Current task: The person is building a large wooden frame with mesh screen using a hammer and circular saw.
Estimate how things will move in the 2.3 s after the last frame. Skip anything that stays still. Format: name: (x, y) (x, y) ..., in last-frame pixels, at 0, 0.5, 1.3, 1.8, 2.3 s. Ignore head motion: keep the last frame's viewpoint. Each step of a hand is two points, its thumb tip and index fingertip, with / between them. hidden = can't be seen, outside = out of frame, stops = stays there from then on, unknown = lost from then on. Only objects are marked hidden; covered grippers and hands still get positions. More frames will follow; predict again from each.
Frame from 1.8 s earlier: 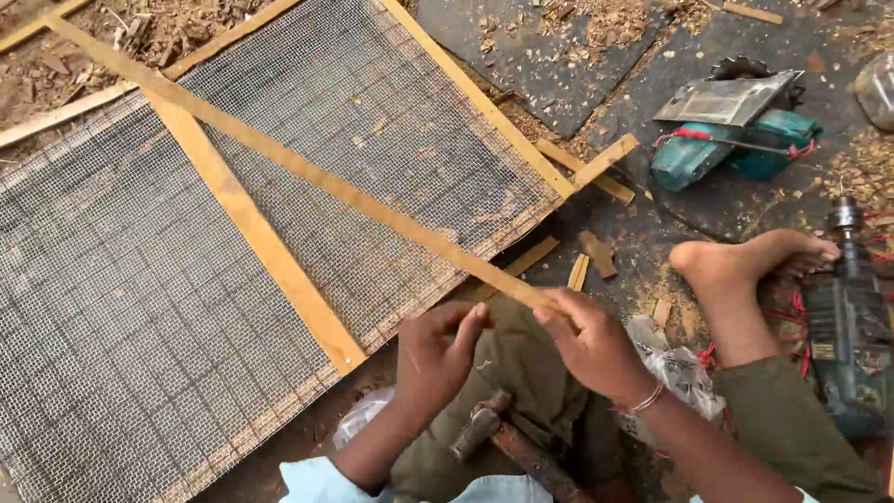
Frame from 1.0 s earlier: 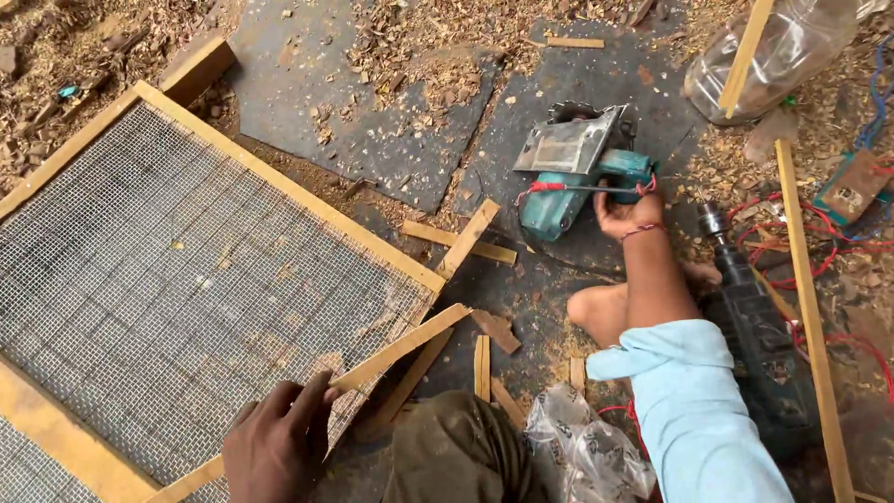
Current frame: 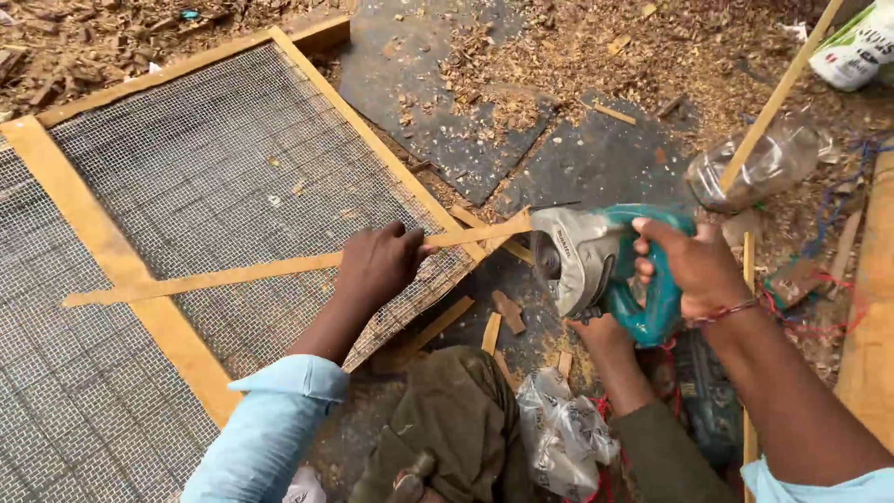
long thin wooden strip: (293, 264) (295, 252) (292, 409) (386, 377) (298, 472)
teal circular saw: (612, 265) (600, 259) (644, 231) (665, 228) (665, 228)
wooden-handled hammer: (412, 483) (412, 483) hidden hidden outside
left hand: (433, 246)/(416, 245) (438, 240)/(421, 240) (281, 430)/(276, 407) (354, 410)/(344, 375) (319, 475)/(312, 450)
right hand: (639, 218)/(649, 218) (624, 214)/(628, 225) (710, 223)/(696, 230) (720, 260)/(704, 257) outside

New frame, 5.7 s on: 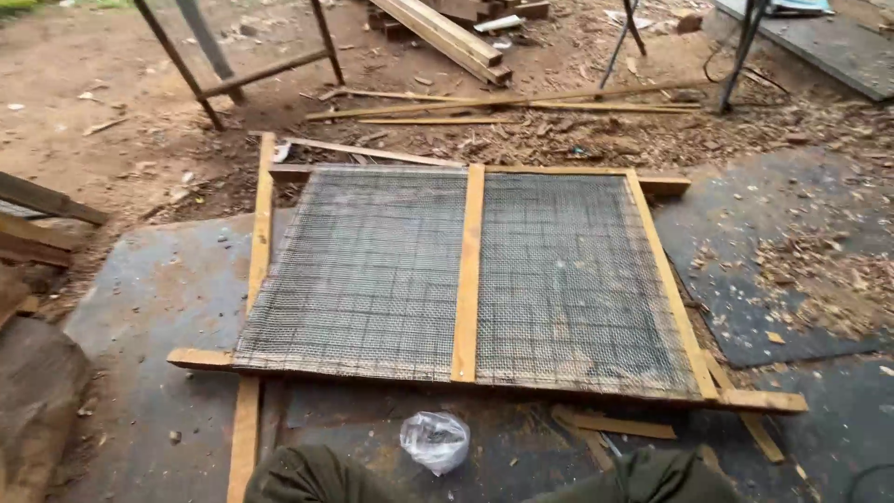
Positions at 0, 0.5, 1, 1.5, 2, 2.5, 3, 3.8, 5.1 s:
long thin wooden strip: hidden hidden outside (542, 247) (628, 387) (612, 382) (610, 380) (627, 385) (655, 392)
white pen: (610, 446) (610, 446) (610, 446) (610, 446) (610, 446) (610, 446) (610, 446) (610, 446) (588, 463)

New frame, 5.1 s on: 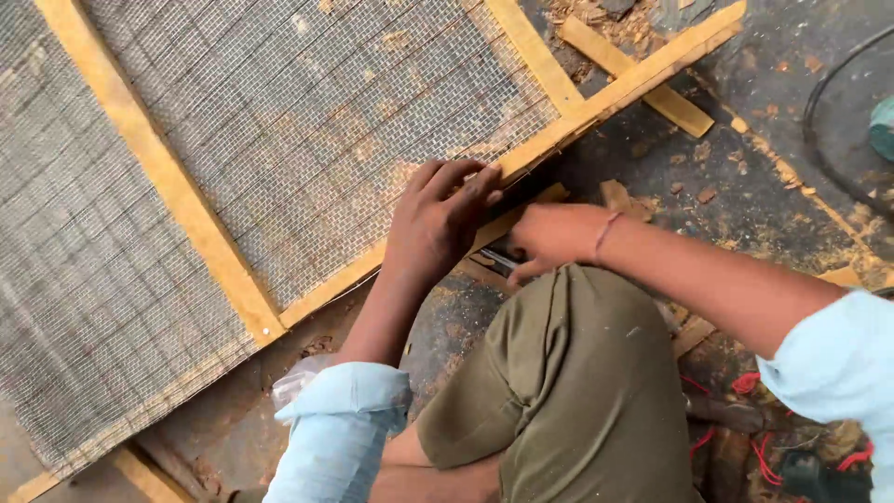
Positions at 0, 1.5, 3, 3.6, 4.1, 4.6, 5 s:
long thin wooden strip: (513, 163) (500, 165) (503, 164) (476, 174) (493, 182) (433, 224) (400, 241)
teal circular saw: (883, 129) (883, 129) (883, 129) (883, 129) (883, 129) outside outside
white pen: (499, 260) (680, 76) (675, 74) (663, 254) (630, 306) hidden hidden
left hand: (496, 198)/(498, 167) (478, 196)/(490, 162) (481, 195)/(491, 164) (471, 197)/(482, 166) (475, 204)/(470, 176) (449, 227)/(445, 195) (451, 220)/(434, 212)
right hand: (519, 282)/(528, 263) (597, 132)/(590, 119) (586, 120)/(583, 105) (622, 215)/(595, 200) outside outside outside

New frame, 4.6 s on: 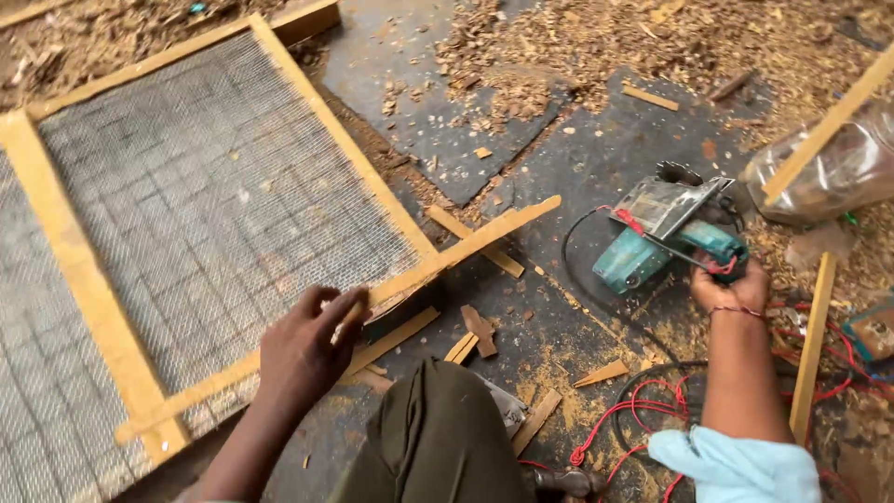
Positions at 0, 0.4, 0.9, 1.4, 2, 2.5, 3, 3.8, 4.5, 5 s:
long thin wooden strip: (349, 312) (319, 332) (381, 293) (387, 284) (389, 281) (386, 277) (334, 341) (227, 412) (291, 354) (337, 310)
teal circular saw: (670, 231) (632, 233) (680, 303) (682, 294) (676, 289) (678, 283) (691, 210) (642, 191) (622, 211) (622, 211)
left hand: (361, 314)/(360, 288) (363, 312)/(350, 308) (462, 269)/(453, 264) (494, 262)/(476, 254) (495, 259)/(478, 253) (494, 259)/(479, 250) (426, 306)/(414, 298) (212, 453)/(200, 440) (346, 326)/(352, 295) (186, 396)/(180, 385)
right hand: (739, 247)/(724, 234) (715, 156)/(693, 182) (761, 221)/(753, 224) (748, 220)/(743, 226) (735, 221)/(733, 227) (726, 220)/(723, 226) (754, 159)/(752, 169) (707, 203)/(704, 197) (392, 315)/(368, 288) (412, 275)/(390, 270)

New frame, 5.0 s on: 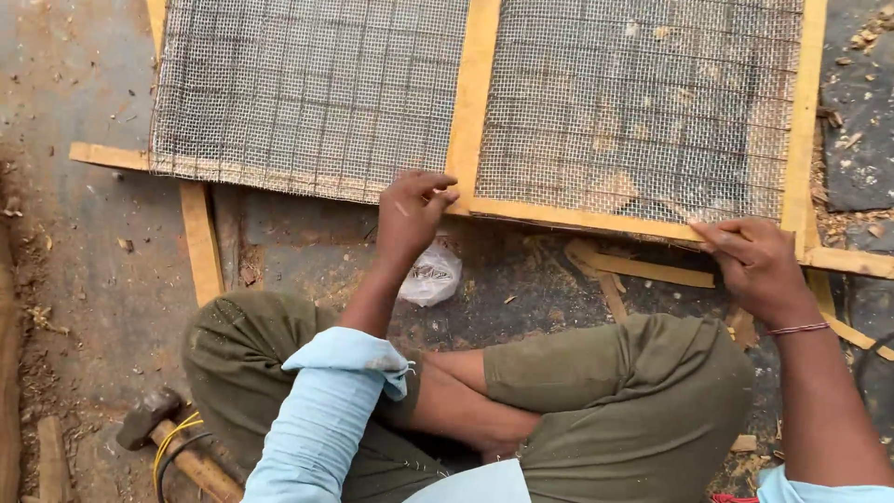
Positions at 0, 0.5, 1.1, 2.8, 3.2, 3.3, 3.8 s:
long thin wooden strip: (622, 224) (616, 218) (629, 217) (621, 211) (619, 212) (617, 214) (611, 207)
wooden-handled hammer: (179, 447) (179, 447) (179, 447) (179, 447) (739, 501) (771, 412) (743, 285)
left hand: (454, 193)/(454, 179) (472, 211)/(476, 199) (605, 233)/(643, 219) (671, 236)/(731, 216) (672, 241)/(726, 221) (673, 244)/(726, 221) (681, 236)/(718, 215)
right hand: (707, 246)/(694, 225) (697, 244)/(685, 220) (676, 251)/(672, 219) unknown

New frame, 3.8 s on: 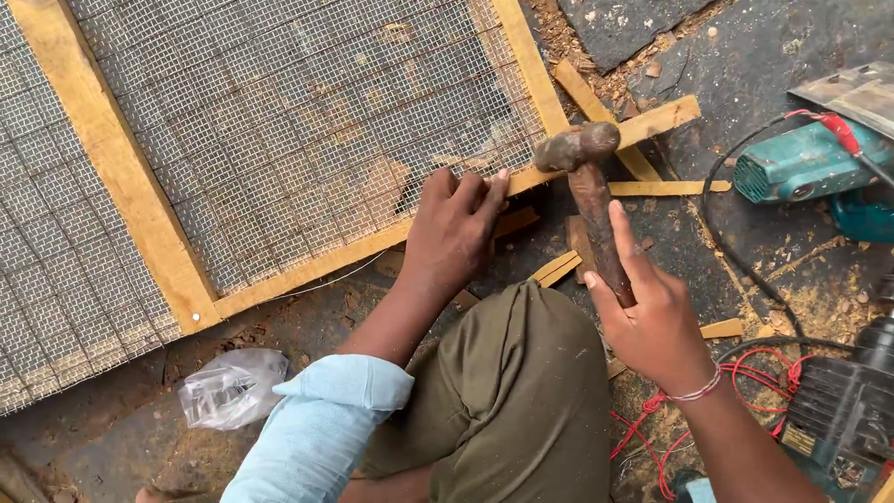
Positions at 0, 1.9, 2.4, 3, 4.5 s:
long thin wooden strip: (384, 239) (401, 249) (401, 249) (390, 240) (388, 230)
wooden-handled hammer: (591, 196) (596, 227) (595, 259) (579, 220) (563, 176)
left hand: (486, 209)/(506, 171) (247, 362)/(250, 364) (212, 410)/(217, 394) (461, 235)/(460, 196) (508, 173)/(517, 162)
right hand: (588, 279)/(613, 207) (628, 272)/(662, 233) (597, 289)/(633, 214) (595, 285)/(629, 213) (582, 281)/(614, 214)

